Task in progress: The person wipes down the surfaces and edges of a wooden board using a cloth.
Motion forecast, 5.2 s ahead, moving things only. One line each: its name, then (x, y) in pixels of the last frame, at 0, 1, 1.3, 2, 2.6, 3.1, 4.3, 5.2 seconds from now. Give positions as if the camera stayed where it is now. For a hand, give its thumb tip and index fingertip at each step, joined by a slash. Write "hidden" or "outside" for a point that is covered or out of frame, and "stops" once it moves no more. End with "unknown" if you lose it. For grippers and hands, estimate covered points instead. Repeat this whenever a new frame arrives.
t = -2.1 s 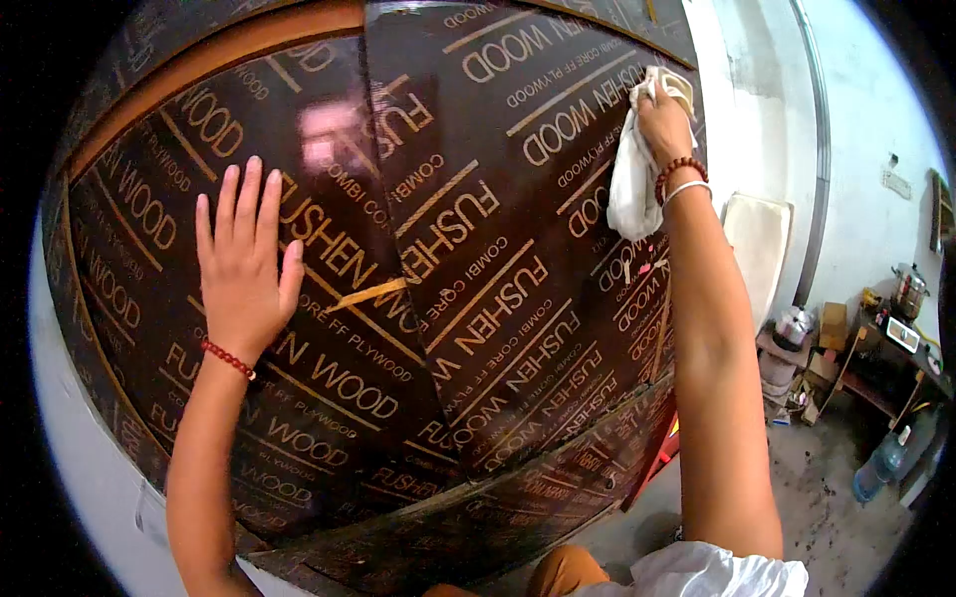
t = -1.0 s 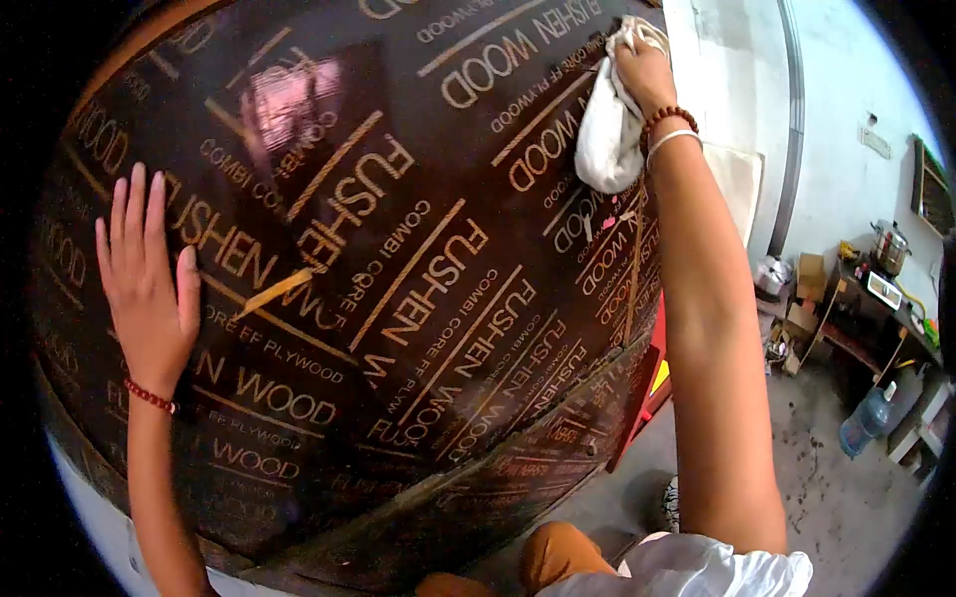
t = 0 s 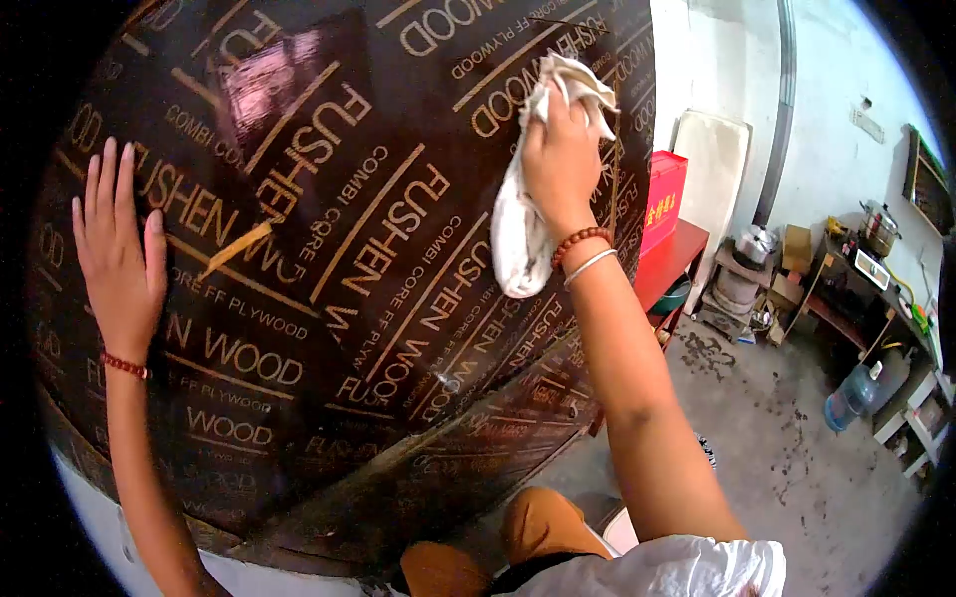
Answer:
white cleaning cloth: (541, 172) (579, 210) (511, 214) (580, 263) (422, 361) (544, 332) (618, 159) (588, 342)
right hand: (539, 117)/(550, 82) (577, 178)/(597, 145) (481, 233)/(489, 174) (579, 243)/(591, 210) (391, 393)/(381, 380) (537, 328)/(540, 310) (611, 78)/(618, 73) (580, 336)/(603, 318)

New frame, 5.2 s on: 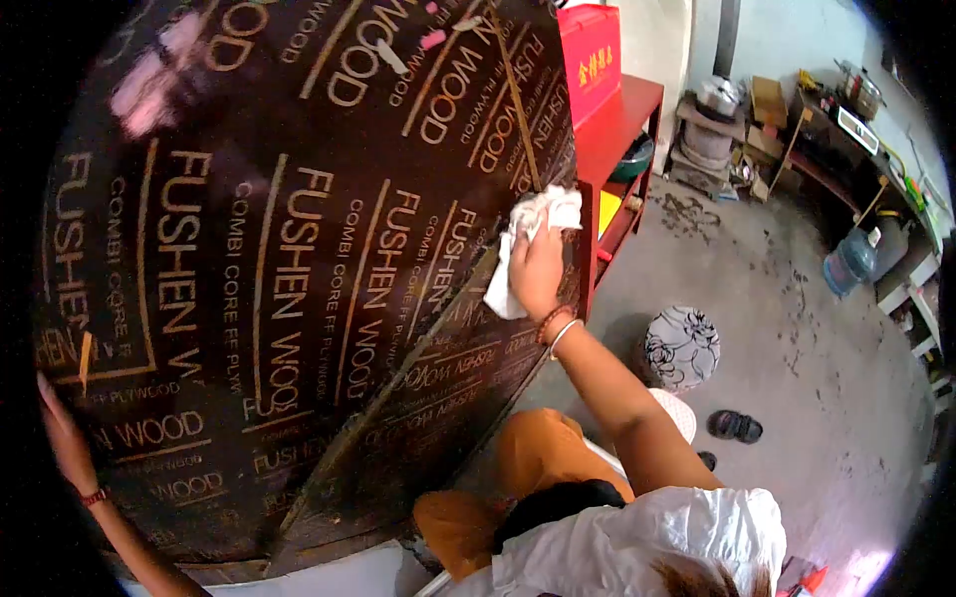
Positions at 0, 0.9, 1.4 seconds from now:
white cleaning cloth: (530, 242) (498, 294) (504, 289)
right hand: (518, 237)/(542, 208) (493, 269)/(519, 241) (470, 290)/(502, 266)

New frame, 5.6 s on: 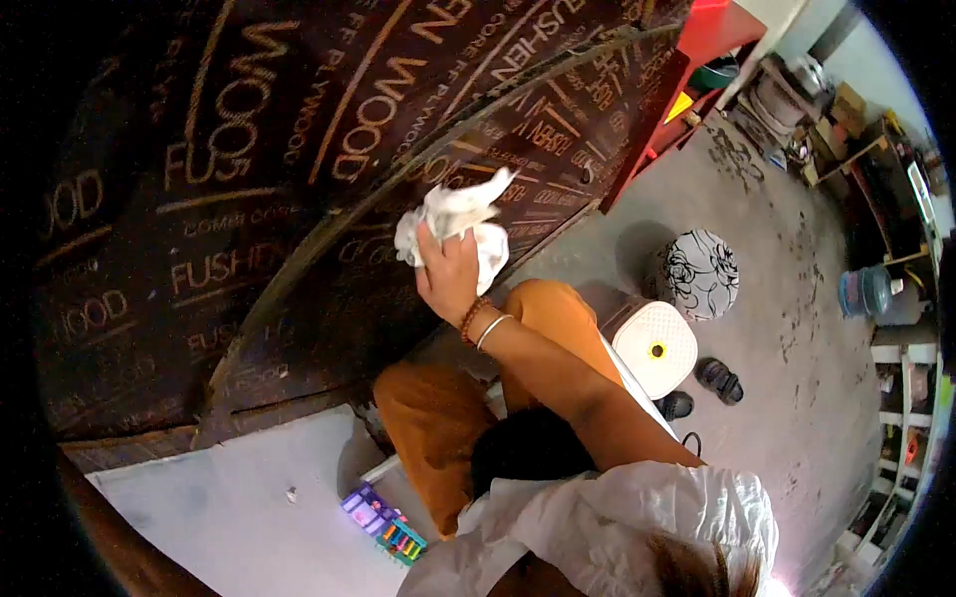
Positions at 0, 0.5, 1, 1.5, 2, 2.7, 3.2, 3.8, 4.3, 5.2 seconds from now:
white cleaning cloth: hidden hidden (481, 201) (621, 103) (552, 146) (616, 131) (583, 147) (537, 209) (521, 197) (539, 211)

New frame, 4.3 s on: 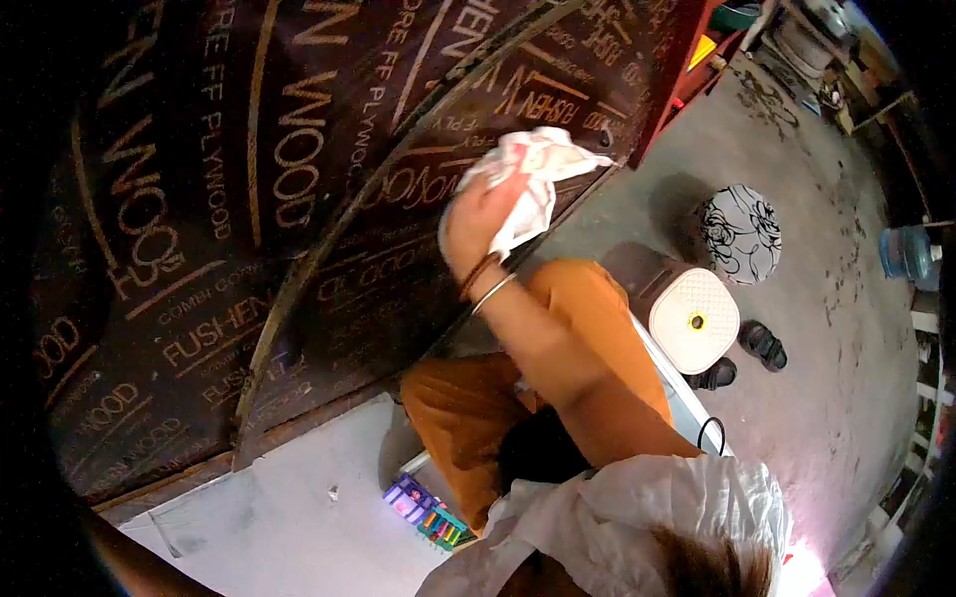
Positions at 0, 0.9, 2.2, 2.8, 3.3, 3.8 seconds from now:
white cleaning cloth: (526, 179) (556, 182) (618, 82) (658, 38) (645, 74) (636, 102)
right hand: (479, 171)/(521, 145) (571, 155)/(566, 155) (581, 64)/(614, 41) (630, 17)/(638, 2) (643, 41)/(645, 37) (645, 59)/(649, 61)

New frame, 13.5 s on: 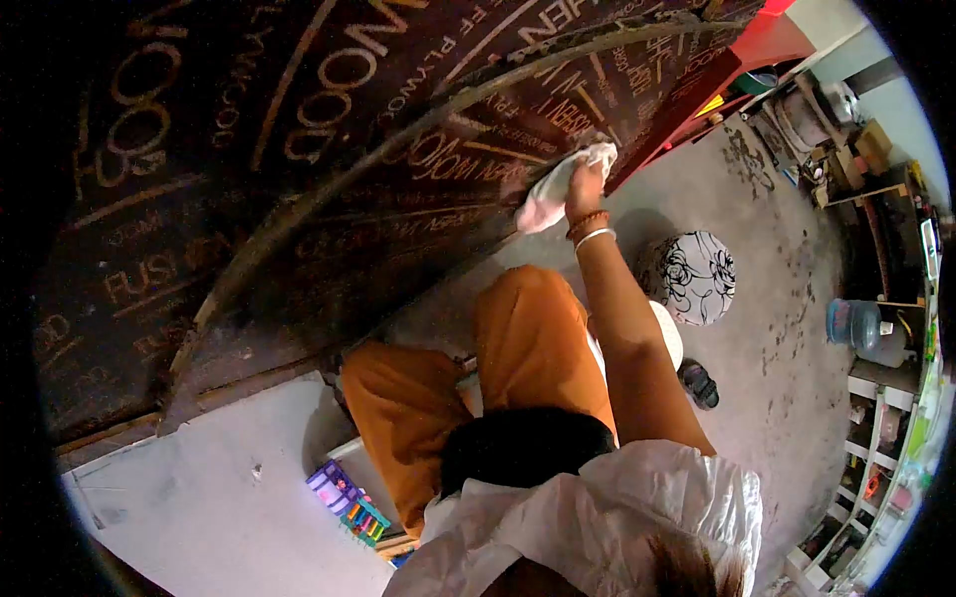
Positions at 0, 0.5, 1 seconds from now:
white cleaning cloth: hidden (585, 158) (607, 131)

